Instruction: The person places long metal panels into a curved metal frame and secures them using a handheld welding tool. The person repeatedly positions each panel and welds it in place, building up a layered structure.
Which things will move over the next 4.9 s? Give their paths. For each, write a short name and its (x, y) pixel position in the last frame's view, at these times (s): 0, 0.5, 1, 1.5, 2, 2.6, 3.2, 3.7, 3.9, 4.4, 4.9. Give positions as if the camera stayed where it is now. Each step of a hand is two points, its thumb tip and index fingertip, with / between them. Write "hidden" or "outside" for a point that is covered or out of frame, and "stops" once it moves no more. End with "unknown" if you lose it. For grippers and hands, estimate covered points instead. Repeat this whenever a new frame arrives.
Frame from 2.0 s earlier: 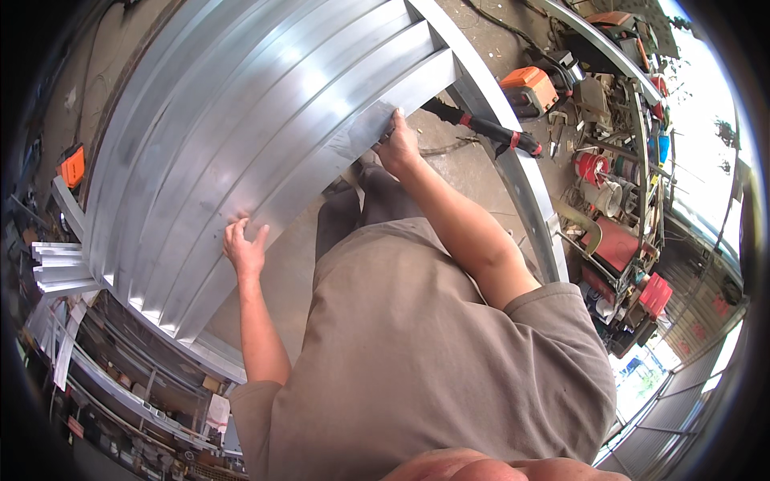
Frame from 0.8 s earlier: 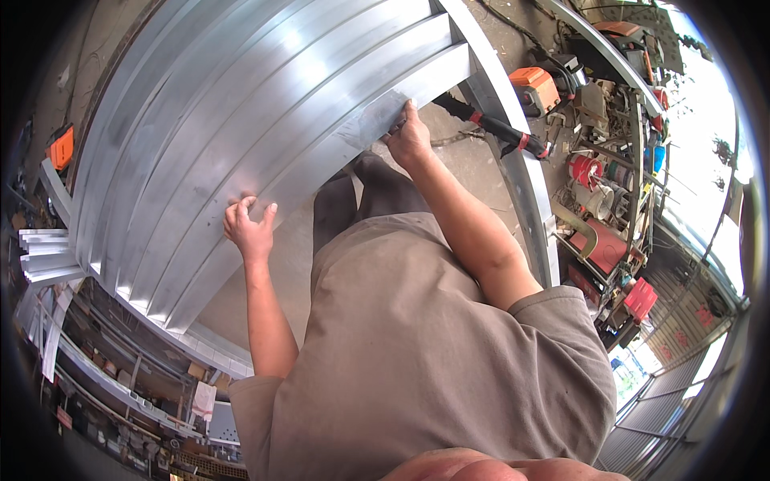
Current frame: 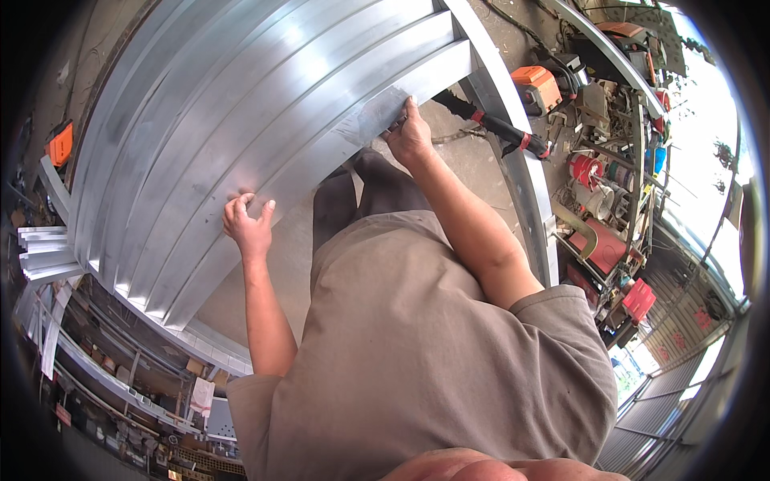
handheld welding gun with red grip and black cable: (544, 152) (544, 152) (544, 152) (544, 152) (544, 152) (544, 152) (544, 152) (544, 152) (541, 149) (599, 132) (645, 143)

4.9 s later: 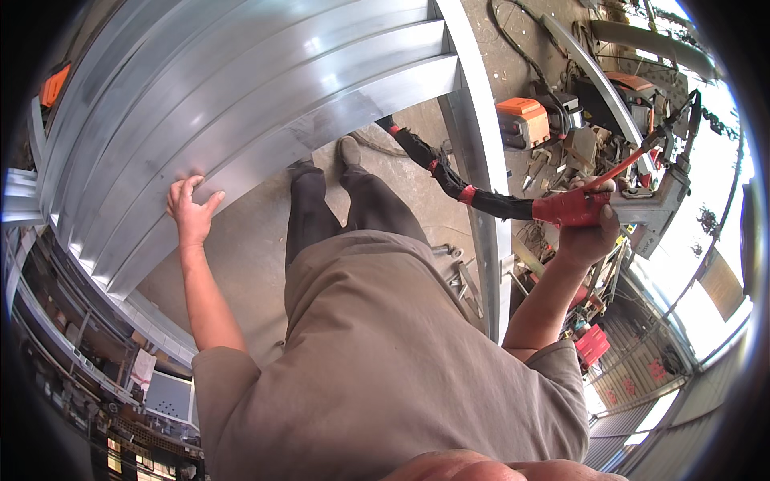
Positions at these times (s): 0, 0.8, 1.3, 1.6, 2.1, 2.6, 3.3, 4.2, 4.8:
handheld welding gun with red grip and black cable: (632, 207) (659, 197) (390, 32) (379, 18) (364, 23) (339, 32) (338, 32) (489, 17) (555, 143)
long silver metal slat with a smudge: (250, 166) (246, 166) (241, 170) (236, 172) (235, 174) (235, 173) (233, 174) (277, 140) (277, 140)
right hand: (607, 210)/(605, 180) (666, 199)/(644, 152) (482, 56)/(500, 60) (473, 43)/(488, 45) (465, 46)/(484, 48) (450, 51)/(473, 52) (450, 45)/(476, 48) (542, 62)/(546, 69) (552, 153)/(545, 154)

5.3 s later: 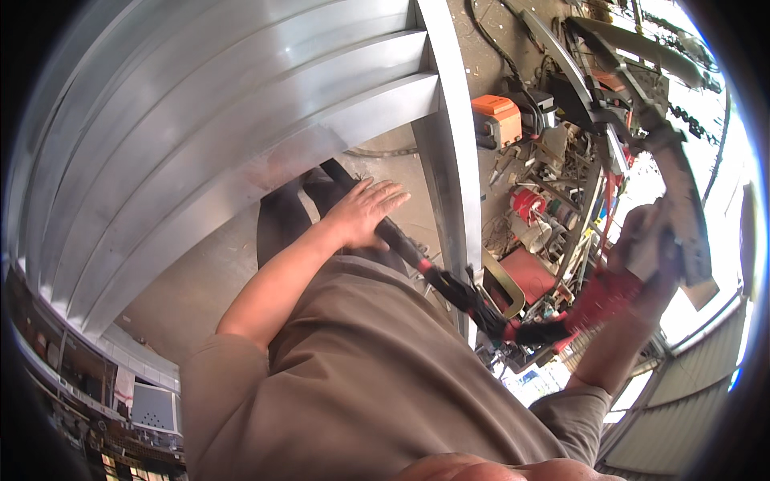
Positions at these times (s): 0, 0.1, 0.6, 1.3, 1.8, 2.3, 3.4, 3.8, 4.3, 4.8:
handheld welding gun with red grip and black cable: (668, 222) (701, 193) (508, 50) (476, 38) (464, 33) (450, 26) (508, 206) (482, 215) (473, 207) (476, 221)
long silver metal slat: hidden hidden hidden hidden hidden hidden (131, 31) (128, 30) (102, 39) (169, 274)
left hand: (384, 241)/(406, 201) (390, 234)/(400, 213) (429, 293)/(431, 268) (423, 294)/(426, 271) (422, 297)/(428, 274) (423, 299)/(432, 273) unknown
right hand: (663, 231)/(643, 196) (697, 227)/(672, 179) (501, 83)/(519, 80) (475, 74)/(496, 71) (469, 75)/(493, 71) (452, 64)/(480, 63) (505, 209)/(502, 213) (474, 215)/(475, 220) (464, 213)/(468, 214) (457, 215)/(451, 214)

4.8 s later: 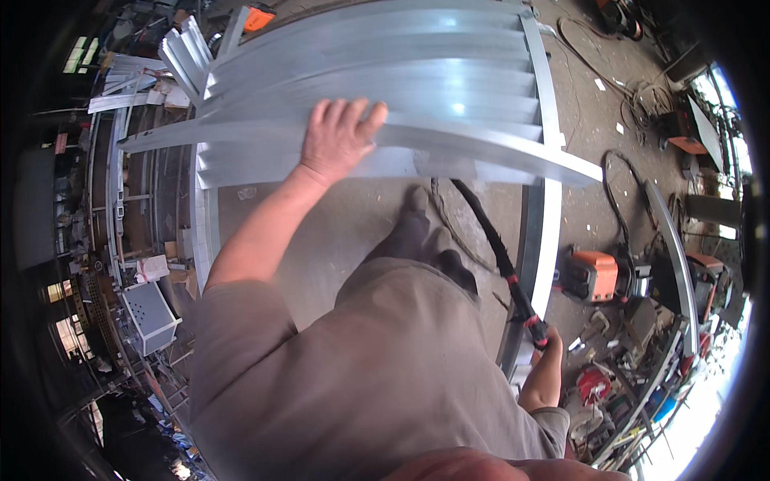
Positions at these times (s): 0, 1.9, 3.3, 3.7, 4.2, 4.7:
handheld welding gun with red grip and black cable: (543, 340) (535, 326) stops
long silver metal slat: (361, 127) (351, 205) (260, 142) (272, 175) (339, 206) (346, 210)
left hand: (364, 142)/(381, 107) (301, 215)/(294, 202) (203, 121)/(219, 101) (196, 173)/(218, 151) (313, 195)/(328, 194) (330, 201)/(344, 202)
right hand: (529, 326)/(524, 325) (590, 241)/(581, 268) (279, 147)/(287, 124) (360, 199)/(366, 178) (420, 208)/(433, 193) (434, 204)/(448, 193)

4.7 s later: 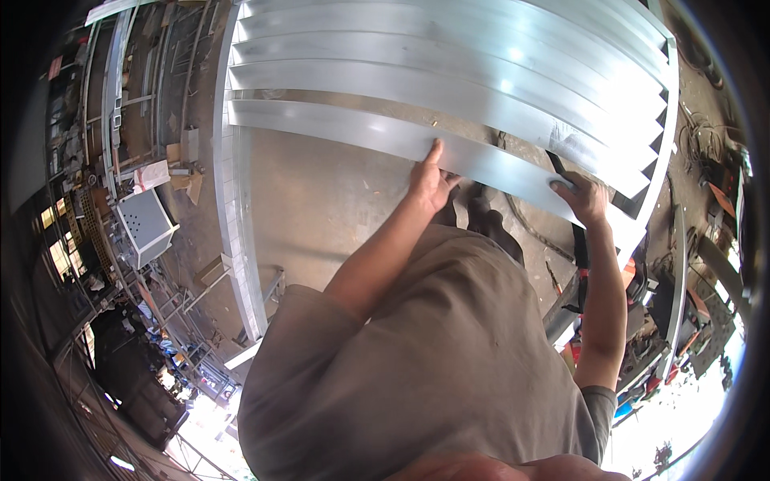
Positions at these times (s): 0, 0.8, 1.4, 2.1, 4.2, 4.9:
long silver metal slat: (445, 152) (480, 155) (488, 146) stops
left hand: (437, 140)/(446, 142) (434, 146)/(430, 117) (433, 136)/(427, 109) stops
right hand: (556, 187)/(566, 177) (541, 172)/(551, 170) (546, 161)/(556, 155) stops

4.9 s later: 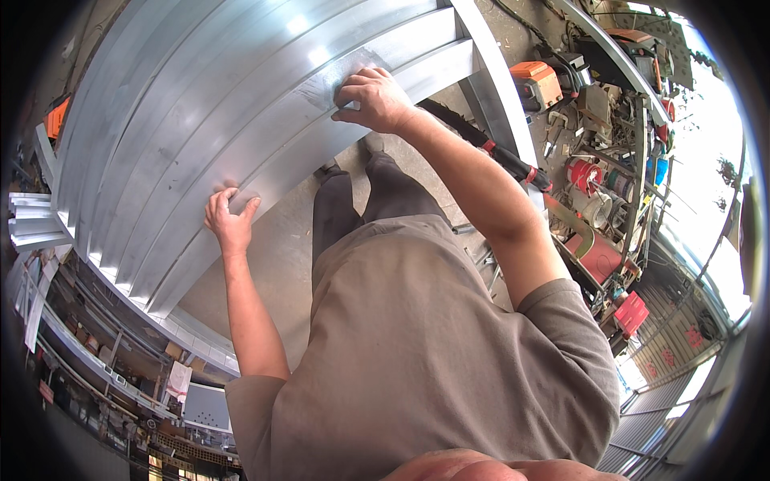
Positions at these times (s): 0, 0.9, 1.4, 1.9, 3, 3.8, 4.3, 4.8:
handheld welding gun with red grip and black cable: (546, 185) (540, 194) (541, 194) (678, 193) (492, 9) (464, 6) stops
right hand: (338, 118)/(343, 104) (533, 165)/(532, 172) (526, 169)/(521, 173) (658, 193)/(649, 182) (486, 30)/(508, 34) (465, 28)/(485, 26) (469, 30)/(489, 28) (471, 26)/(490, 19)

